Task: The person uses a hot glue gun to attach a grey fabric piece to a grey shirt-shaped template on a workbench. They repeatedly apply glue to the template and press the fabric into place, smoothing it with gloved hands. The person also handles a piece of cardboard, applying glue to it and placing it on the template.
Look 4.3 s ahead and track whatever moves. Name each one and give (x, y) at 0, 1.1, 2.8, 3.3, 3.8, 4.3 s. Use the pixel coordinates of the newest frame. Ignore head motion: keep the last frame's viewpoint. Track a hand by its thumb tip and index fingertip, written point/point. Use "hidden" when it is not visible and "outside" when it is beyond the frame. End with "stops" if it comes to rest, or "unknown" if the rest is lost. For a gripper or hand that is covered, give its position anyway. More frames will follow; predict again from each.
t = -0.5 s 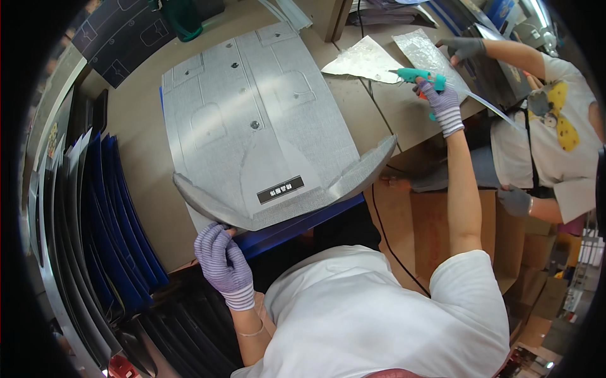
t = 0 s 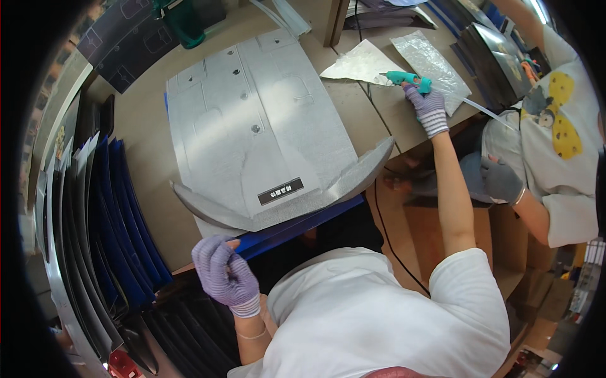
teal hot glue gun: (407, 80) (409, 57) (400, 61) (410, 65) (412, 71) (403, 84)
long translucent glue stick: (472, 104) (481, 129) (511, 144) (507, 151) (500, 156) (459, 131)
left hand: (230, 253)/(233, 245) (421, 72)/(400, 67) (423, 73)/(415, 80) (435, 80)/(425, 86) (428, 92)/(408, 81) (412, 109)/(397, 88)
right hand: (402, 84)/(408, 84) (492, 94)/(460, 108) (557, 171)/(529, 180) (550, 173)/(529, 176) (534, 155)/(501, 167) (439, 107)/(435, 103)

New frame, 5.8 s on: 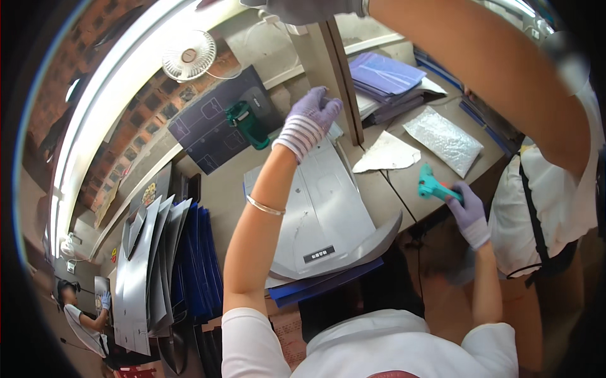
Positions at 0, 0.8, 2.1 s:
teal hot glue gun: (434, 187) (433, 171) (489, 202)
left hand: (335, 101)/(324, 91) (332, 182)/(335, 174) (456, 225)/(457, 222)
right hand: (448, 197)/(453, 191) (445, 179)/(446, 171) (498, 224)/(491, 215)

